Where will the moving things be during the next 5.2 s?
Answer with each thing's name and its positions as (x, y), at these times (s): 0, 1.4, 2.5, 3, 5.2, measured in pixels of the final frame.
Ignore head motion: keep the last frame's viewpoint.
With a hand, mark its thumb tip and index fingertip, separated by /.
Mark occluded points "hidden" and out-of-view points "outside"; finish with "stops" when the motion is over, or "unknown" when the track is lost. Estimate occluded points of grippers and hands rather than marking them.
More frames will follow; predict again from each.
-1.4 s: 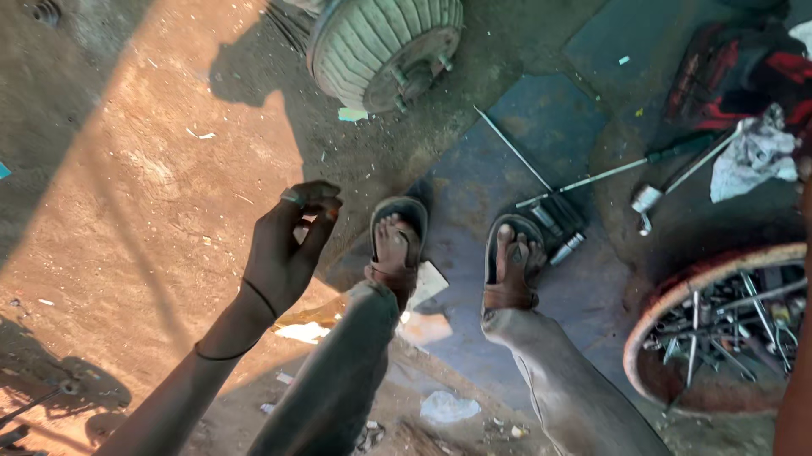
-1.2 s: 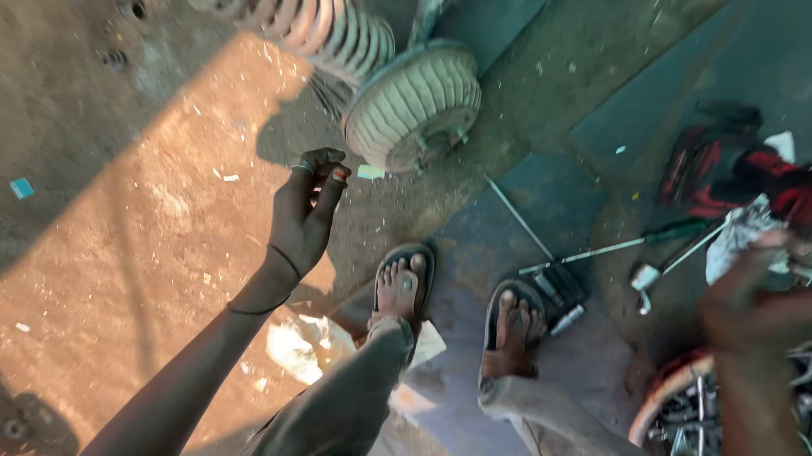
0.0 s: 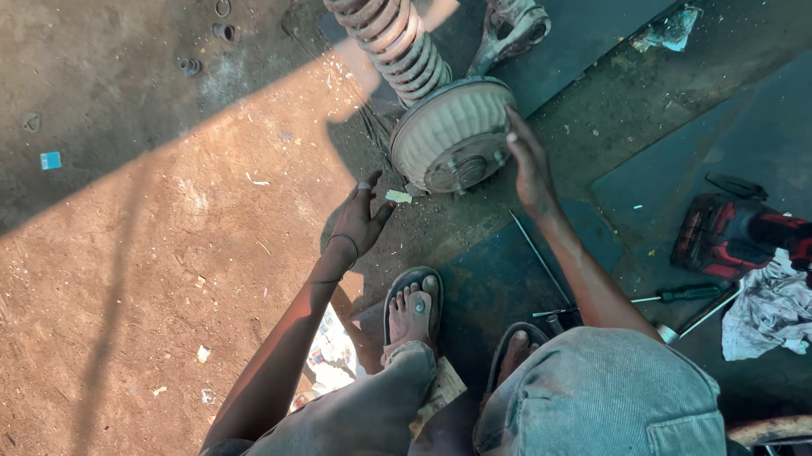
long black-handled screwdriver: (548, 272) (548, 272) (613, 243) (598, 237) (599, 159)
left hand: (392, 204)/(376, 168) (486, 139)/(483, 111) (422, 167)/(410, 152) (458, 181)/(471, 153) (461, 205)/(446, 176)
right hand: (513, 133)/(502, 107) (606, 333)/(611, 320) (638, 278)/(652, 255) (625, 271)/(640, 247) (701, 149)/(666, 151)

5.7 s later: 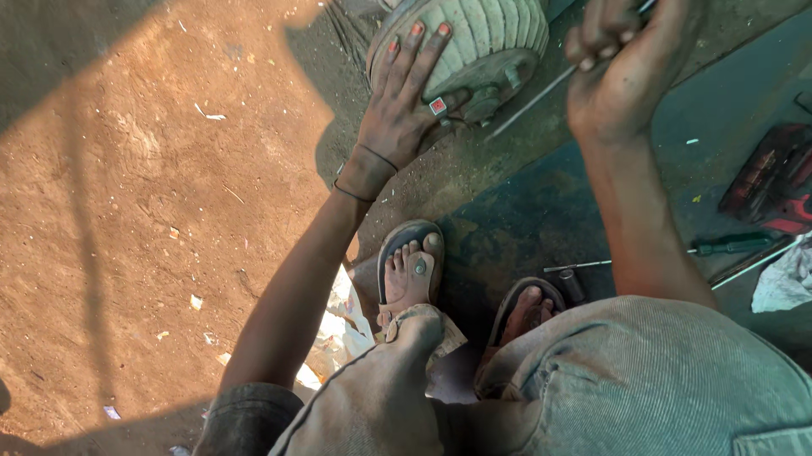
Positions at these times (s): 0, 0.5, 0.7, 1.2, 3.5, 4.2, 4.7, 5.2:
long black-handled screwdriver: (609, 38) (583, 26) (572, 21) (543, 47) (570, 64) (654, 79) (579, 34) (657, 53)
ribbed metal brake drum: (462, 48) (463, 52) (461, 49) (455, 58) (451, 67) (460, 47) stops
left hand: (456, 128)/(469, 95) (469, 126)/(474, 95) (466, 120)/(477, 90) (467, 132)/(470, 99) (463, 129)/(455, 97) (473, 126)/(457, 46) (466, 133)/(488, 45) (443, 152)/(461, 100)

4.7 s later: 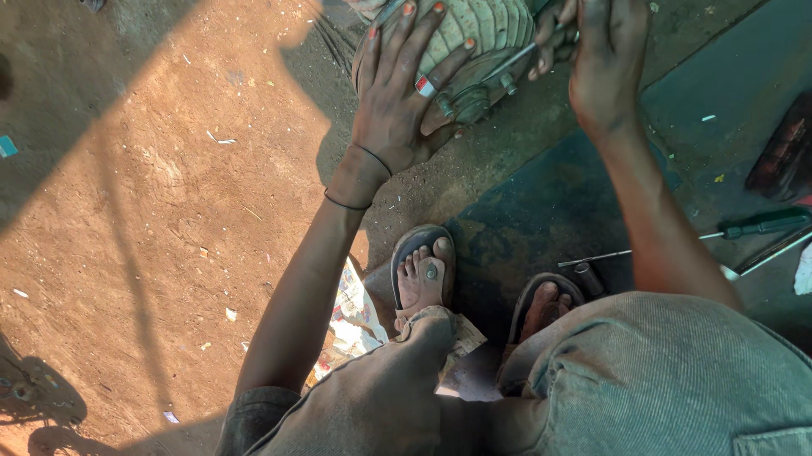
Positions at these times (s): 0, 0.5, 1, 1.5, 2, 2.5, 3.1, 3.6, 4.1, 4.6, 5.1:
long black-handled screwdriver: (571, 18) (662, 25) (618, 34) (636, 37) (662, 44) (620, 61) (632, 48) (627, 53) (650, 49) (675, 50) (636, 132)
left hand: (465, 131)/(475, 42) (446, 152)/(456, 99) (442, 136)/(466, 99) (441, 129)/(469, 99) (446, 132)/(474, 95) (442, 130)/(492, 83) (441, 130)/(471, 91) (442, 136)/(481, 88) (446, 133)/(477, 89) (449, 127)/(473, 92) (459, 72)/(449, 18)
right hand: (594, 9)/(563, 28) (665, 23)/(619, 44) (606, 40)/(571, 59) (619, 45)/(586, 59) (656, 40)/(620, 55) (632, 42)/(600, 54) (619, 47)/(588, 56) (621, 49)/(592, 57) (638, 61)/(608, 61) (667, 53)/(625, 58) (684, 66)/(671, 57)

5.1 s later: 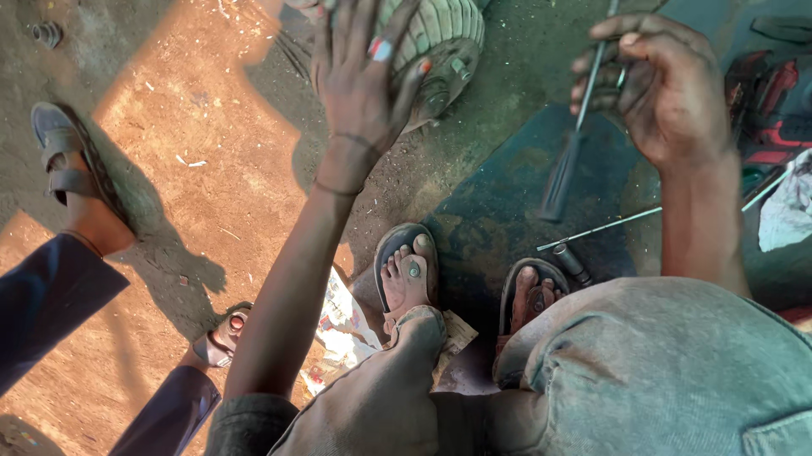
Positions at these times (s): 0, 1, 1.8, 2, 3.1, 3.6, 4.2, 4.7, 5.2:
long black-handled screwdriver: (584, 108) (584, 94) outside outside (618, 11) outside (599, 11) outside (602, 8)
left hand: (413, 71)/(396, 18) (430, 114)/(421, 80) (432, 108)/(440, 66) (430, 112)/(434, 72) (437, 117)/(432, 74) (448, 122)/(421, 73) (441, 107)/(425, 64) (447, 109)/(427, 71) (446, 110)/(424, 70)
right hand: (617, 40)/(604, 32) (558, 93)/(565, 85) (533, 19)/(481, 24) (534, 27)/(482, 27) (530, 49)/(489, 36) (502, 56)/(488, 35) (484, 64)/(485, 55) (494, 54)/(488, 40) (489, 61)/(492, 48)

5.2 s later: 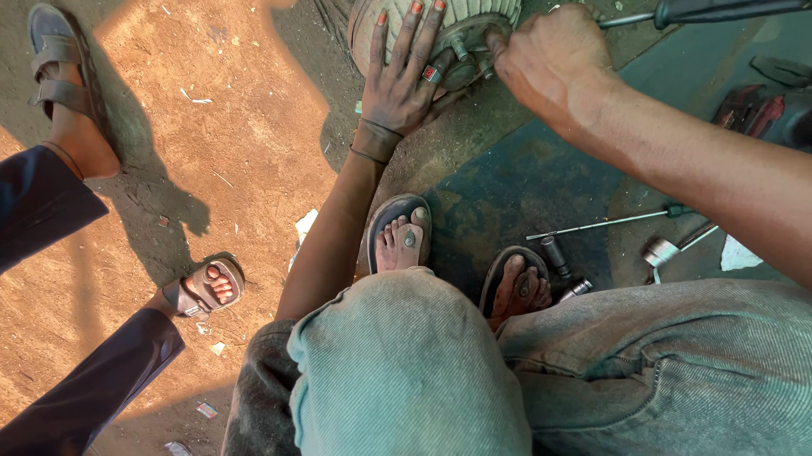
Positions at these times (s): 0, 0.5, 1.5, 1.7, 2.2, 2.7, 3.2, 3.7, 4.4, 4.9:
long black-handled screwdriver: (628, 20) (639, 37) (628, 40) outside outside (638, 16) (624, 1) (625, 27) (652, 61) (664, 90)
ribbed metal brake drum: (436, 25) (436, 22) (434, 8) (433, 13) (437, 12) (435, 11) (442, 16) (444, 19) (447, 29) (441, 33)
left hand: (465, 91)/(453, 48) (470, 90)/(456, 45) (461, 84)/(457, 37) (450, 85)/(453, 37) (456, 77)/(457, 32) (457, 80)/(445, 43) (462, 84)/(452, 47) (468, 88)/(456, 54) (466, 88)/(455, 62) (454, 105)/(434, 85)
right hand: (516, 50)/(519, 40) (534, 57)/(493, 29) (528, 52)/(488, 25) (541, 7)/outside outside (530, 32)/(500, 28) (521, 52)/(522, 56) (530, 69)/(532, 67) (604, 97)/(601, 84) (610, 76)/(598, 64)

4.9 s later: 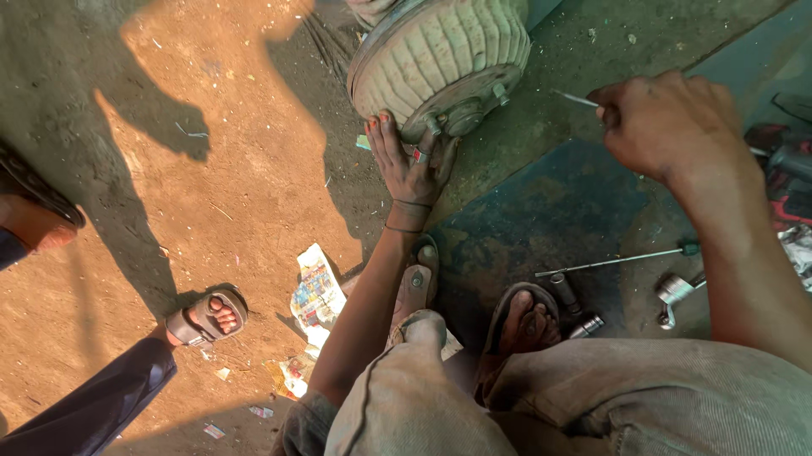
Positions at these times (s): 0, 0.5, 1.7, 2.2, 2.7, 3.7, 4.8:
long black-handled screwdriver: (672, 127) (647, 120) (647, 62) (620, 51) (571, 17) (757, 105) (643, 71)
ribbed metal brake drum: (440, 66) (439, 48) (443, 42) (453, 35) (454, 42) (437, 46) (436, 42)
left hand: (455, 136)/(434, 119) (443, 133)/(437, 102) (456, 84)/(345, 58) (466, 72)/(352, 51) (452, 86)/(360, 53) (452, 113)/(445, 73) (450, 126)/(432, 110)
right hand: (616, 112)/(604, 96) (563, 103)/(557, 95) (544, 82)/(504, 59) (545, 80)/(526, 54) (545, 64)/(531, 41) (622, 63)/(612, 44) (518, 95)/(502, 67)

